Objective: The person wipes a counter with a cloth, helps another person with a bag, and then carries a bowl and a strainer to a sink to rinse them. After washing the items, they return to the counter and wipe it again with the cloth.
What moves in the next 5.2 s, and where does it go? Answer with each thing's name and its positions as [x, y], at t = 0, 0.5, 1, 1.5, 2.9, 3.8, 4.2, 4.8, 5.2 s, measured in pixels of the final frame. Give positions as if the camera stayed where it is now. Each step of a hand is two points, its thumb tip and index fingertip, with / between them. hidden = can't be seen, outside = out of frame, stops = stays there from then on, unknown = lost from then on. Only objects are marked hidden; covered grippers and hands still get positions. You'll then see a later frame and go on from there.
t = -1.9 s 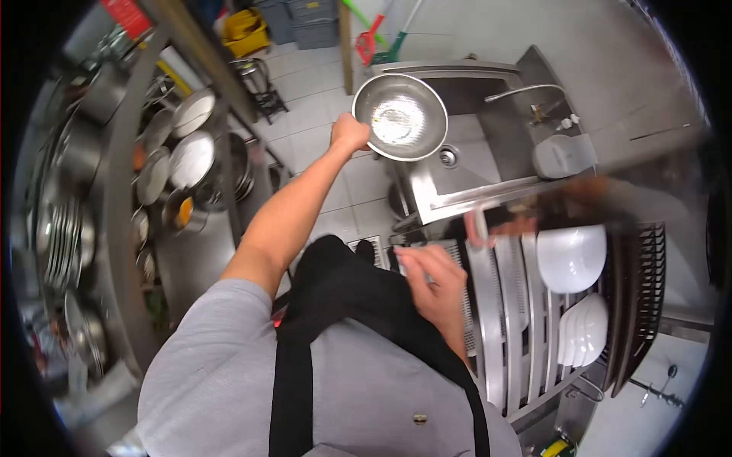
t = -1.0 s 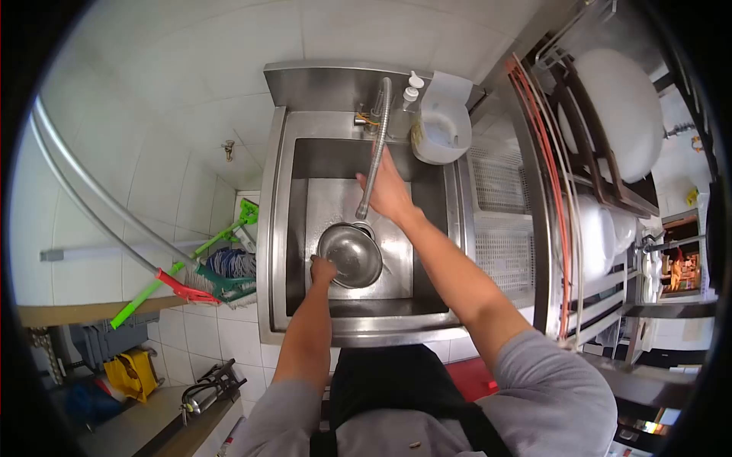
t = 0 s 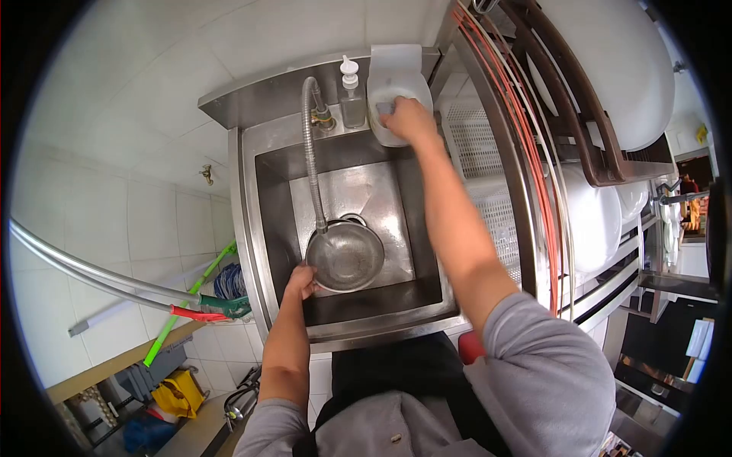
stainless steel bowl: [345, 255] [368, 223] [334, 241] [333, 238] [341, 240] [346, 234] [347, 232] [327, 227] [331, 226]
blue-gray scrubbing cloth: [388, 110] [387, 93] [343, 231] [330, 259] [320, 262] [339, 264] [340, 204] [340, 210] [316, 219]
left hand: [319, 268]/[323, 261] [332, 230]/[334, 216] [304, 247]/[305, 222] [304, 237]/[311, 209] [305, 238]/[311, 221] [317, 225]/[319, 213] [324, 215]/[325, 230] [296, 215]/[312, 219] [295, 211]/[311, 208]
right hand: [393, 112]/[397, 106] [384, 101]/[398, 86] [338, 236]/[335, 222] [339, 264]/[330, 256] [322, 274]/[319, 265] [346, 275]/[343, 257] [335, 209]/[343, 194] [342, 214]/[343, 200] [320, 229]/[318, 211]

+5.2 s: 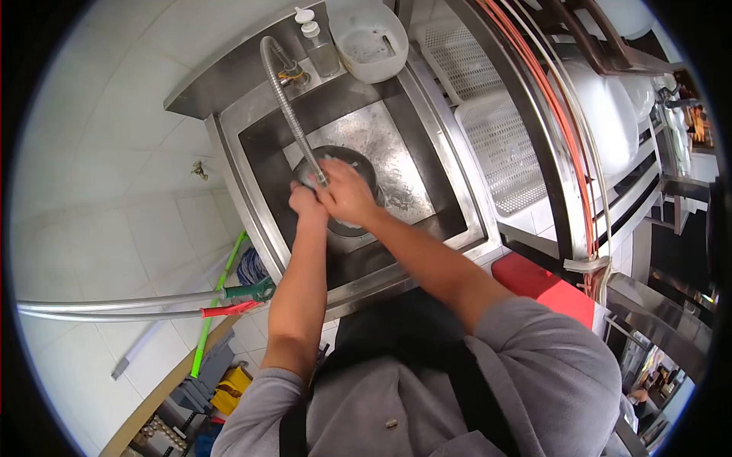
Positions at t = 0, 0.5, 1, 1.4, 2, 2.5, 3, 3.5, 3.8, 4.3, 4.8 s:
stainless steel bowl: [335, 179] [330, 161] [320, 157] stops
round metal mesh strainer: [349, 225] [349, 225] [347, 209] [365, 197] [358, 161] [394, 197] [374, 185] [367, 192] [367, 190] [361, 189] [383, 209]
blue-gray scrubbing cloth: [315, 175] [326, 136] [356, 42] [344, 31] [352, 189] [367, 178] [368, 206] [380, 216] [356, 211] [357, 218] [347, 222]
left hand: [293, 174]/[309, 167] [328, 142]/[328, 150] [333, 210]/[310, 209] [352, 198]/[348, 184] [330, 175]/[320, 141] [354, 186]/[360, 162] [355, 184]/[349, 182] [344, 190]/[345, 194] [341, 195]/[341, 196] [315, 192]/[312, 178] [337, 182]/[335, 172]
right hand: [321, 184]/[315, 166] [331, 138]/[327, 127] [351, 43]/[354, 25] [350, 33]/[360, 19] [349, 184]/[346, 174] [379, 193]/[370, 187] [372, 213]/[371, 202] [383, 225]/[381, 214] [359, 225]/[362, 214] [359, 209]/[354, 202] [352, 242]/[351, 222]

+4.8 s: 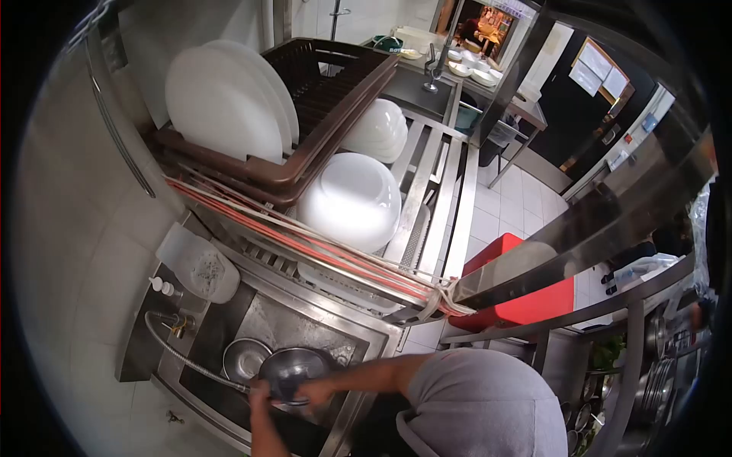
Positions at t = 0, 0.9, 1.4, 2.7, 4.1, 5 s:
stainless steel bowl: [247, 361] [247, 361] [247, 361] [247, 361] [247, 361] [257, 407]
round metal mesh strainer: [297, 378] [266, 382] [269, 382] [278, 373] [301, 378] [297, 399]
blue-gray scrubbing cloth: [293, 399] [257, 394] [279, 361] [214, 297] [206, 279] [206, 279]
left hand: [267, 376]/[263, 369] [246, 400]/[252, 386] [249, 400]/[256, 384] [260, 373]/[259, 358] [280, 387]/[271, 384] [249, 444]/[221, 416]
right hand: [306, 409]/[297, 396] [265, 384]/[257, 378] [279, 361]/[271, 350] [216, 319]/[207, 310] [267, 386]/[265, 382] [297, 374]/[297, 368]

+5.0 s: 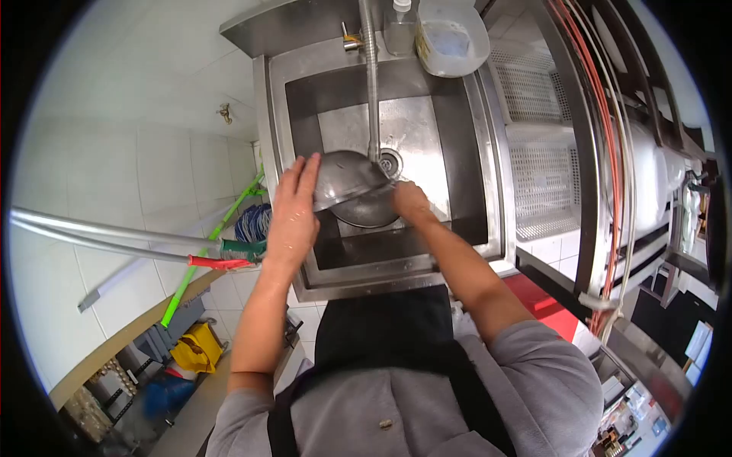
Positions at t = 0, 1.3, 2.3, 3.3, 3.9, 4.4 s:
stainless steel bowl: [347, 179] [262, 199] [263, 185] [269, 296] [218, 375] [292, 433]
round metal mesh strainer: [366, 206] [364, 215] [330, 173] hidden hidden hidden
left hand: [302, 207]/[317, 154] [209, 238]/[209, 199] [238, 223]/[234, 207] [248, 312]/[236, 314] [224, 383]/[209, 380] [300, 439]/[285, 441]
right hand: [396, 188]/[399, 183] [406, 200]/[402, 179] [343, 161]/[346, 176] [350, 57]/[343, 33] [279, 187]/[271, 178] [200, 398]/[202, 403]

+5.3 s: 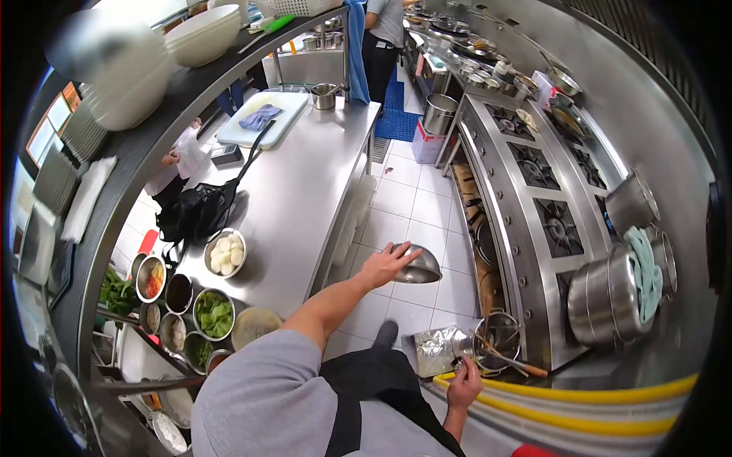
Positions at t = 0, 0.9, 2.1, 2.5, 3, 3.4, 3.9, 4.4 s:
stainless steel bowl: [415, 264] [343, 112] stops
long blue towel: [357, 51] [357, 51] [381, 28] [375, 26] [379, 25] [370, 48] [356, 46] [356, 46]
left hand: [395, 261]/[420, 248] [322, 122]/[304, 128] [403, 27]/[399, 28] [403, 24]/[403, 22] [403, 30]/[400, 30] [268, 87]/[250, 106] [326, 116]/[320, 109] [388, 338]/[377, 344]
right hand: [465, 362]/[464, 353] [398, 76]/[397, 74] [391, 31]/[390, 25] [391, 23]/[387, 19] [395, 18]/[389, 17] [385, 43]/[375, 50] [381, 61]/[379, 61] [435, 206]/[434, 204]

